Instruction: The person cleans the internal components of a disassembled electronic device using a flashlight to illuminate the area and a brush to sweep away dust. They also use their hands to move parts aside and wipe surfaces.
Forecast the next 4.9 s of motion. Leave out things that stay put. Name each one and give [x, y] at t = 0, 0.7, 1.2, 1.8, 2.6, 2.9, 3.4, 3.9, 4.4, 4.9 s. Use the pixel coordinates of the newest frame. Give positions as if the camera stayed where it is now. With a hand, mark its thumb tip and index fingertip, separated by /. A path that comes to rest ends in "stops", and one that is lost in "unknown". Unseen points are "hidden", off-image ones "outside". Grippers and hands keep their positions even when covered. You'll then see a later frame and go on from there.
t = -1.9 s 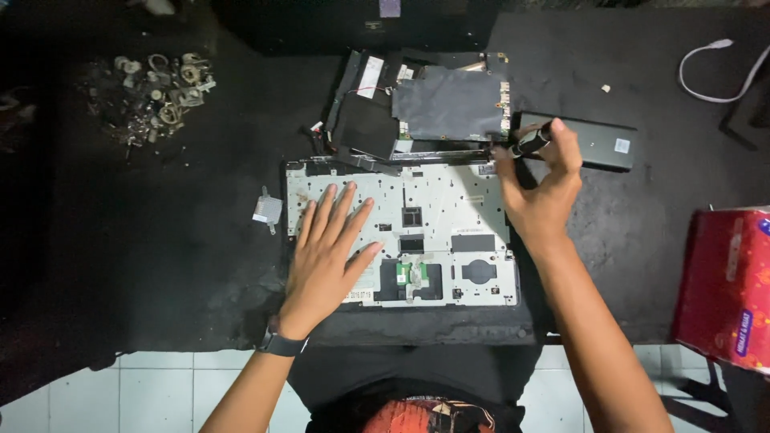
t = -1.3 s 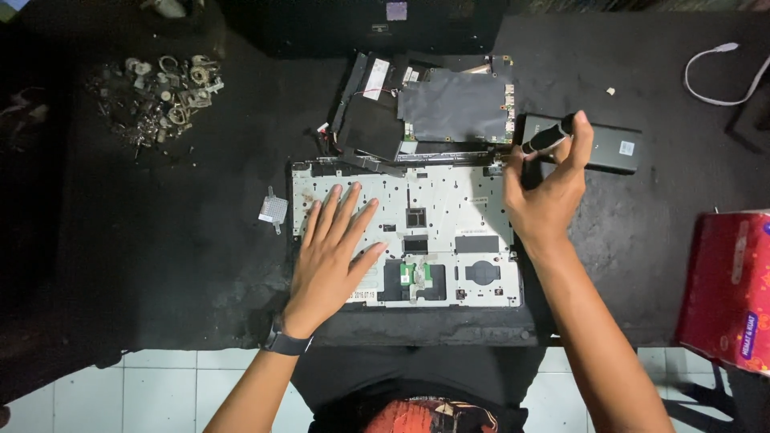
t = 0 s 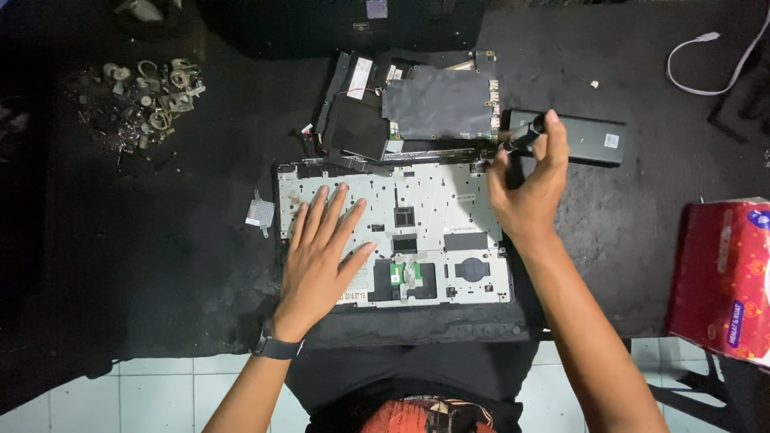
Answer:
black and silver screwdriver: [522, 136] [533, 133] [525, 137] [517, 139] [526, 170] [522, 182] [485, 187] [494, 196] [491, 192] [510, 189]
left hand: [375, 246]/[365, 202] [376, 247]/[365, 202] [376, 247]/[365, 202] [376, 247]/[365, 203] [380, 235]/[377, 205] [451, 173]/[455, 146] [489, 109]/[482, 105] [515, 131]/[509, 127] [513, 125]/[501, 130] [445, 140]/[446, 136]
right hand: [496, 145]/[551, 113] [501, 142]/[563, 112] [497, 147]/[549, 116] [503, 146]/[549, 116] [489, 165]/[560, 160] [484, 175]/[560, 168] [472, 189]/[504, 169] [481, 201]/[504, 200] [486, 194]/[506, 192] [489, 188]/[530, 193]

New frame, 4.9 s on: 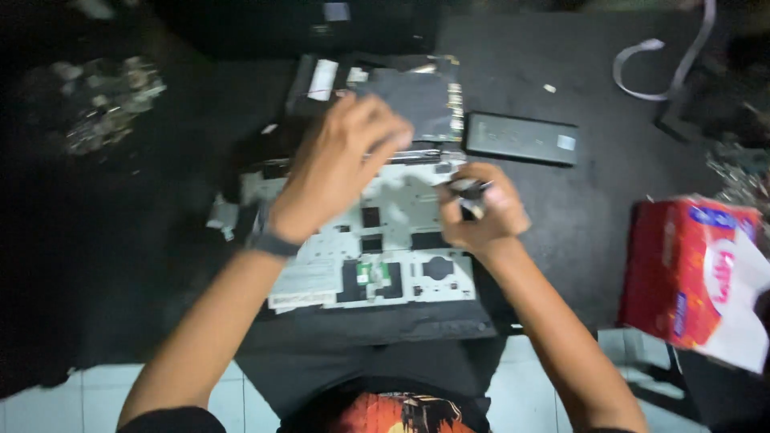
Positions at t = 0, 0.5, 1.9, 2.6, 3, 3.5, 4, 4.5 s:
black and silver screwdriver: [467, 189] [267, 130] [235, 152] [243, 145] [241, 144] [242, 149] [233, 154] [235, 151]
left hand: [405, 141]/[407, 138] [315, 246]/[281, 214] [312, 235]/[283, 197] stops
right hand: [449, 188]/[484, 192] [259, 153]/[278, 102] [240, 166]/[219, 124] [249, 173]/[234, 118] [245, 168]/[232, 120] [245, 165]/[227, 121] [243, 165]/[218, 127] [236, 168]/[216, 123]

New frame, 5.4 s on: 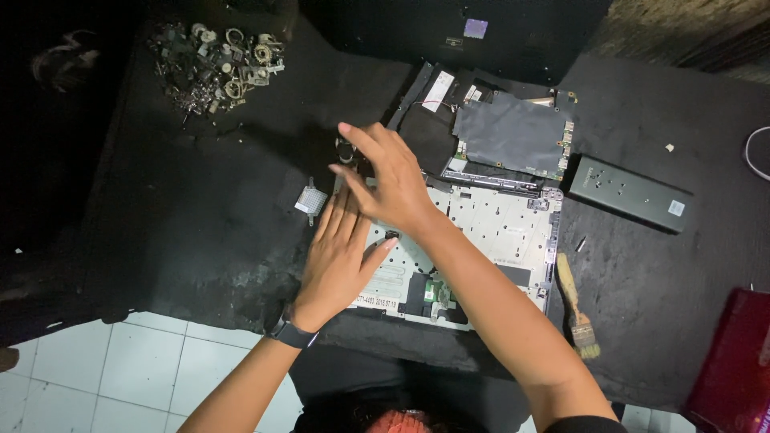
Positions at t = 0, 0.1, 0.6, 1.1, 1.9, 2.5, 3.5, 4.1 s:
black and silver screwdriver: [345, 149] [346, 144] [365, 127] [375, 108] [346, 150] [376, 121] [578, 174] [641, 286]
left hand: [395, 242]/[376, 194] [396, 242]/[375, 194] [393, 242]/[374, 195] [368, 227]/[365, 206] [389, 245]/[364, 202] [388, 245]/[364, 207] [483, 214]/[480, 207] [617, 190]/[627, 189]
right hand: [343, 164]/[341, 123] [341, 161]/[346, 115] [351, 149]/[383, 96] [346, 138]/[396, 80] [337, 163]/[346, 114] [347, 147]/[398, 90] [523, 191]/[642, 152] [590, 289]/[706, 287]

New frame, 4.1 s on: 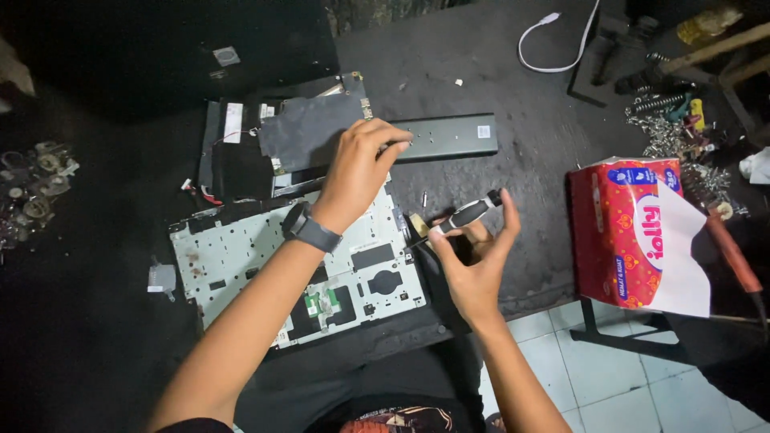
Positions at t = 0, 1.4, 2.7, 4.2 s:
black and silver screwdriver: [467, 214] [395, 276] [394, 289] [363, 312]
laptop keyboard chassis with silver metal plate: [297, 267] [297, 266] [299, 269] [300, 290]
left hand: [404, 143]/[412, 139] [264, 368]/[241, 307] [268, 371]/[250, 314] [223, 391]/[220, 352]
right hand: [433, 236]/[510, 191] [384, 329]/[370, 275] [387, 329]/[371, 284] [362, 353]/[359, 338]

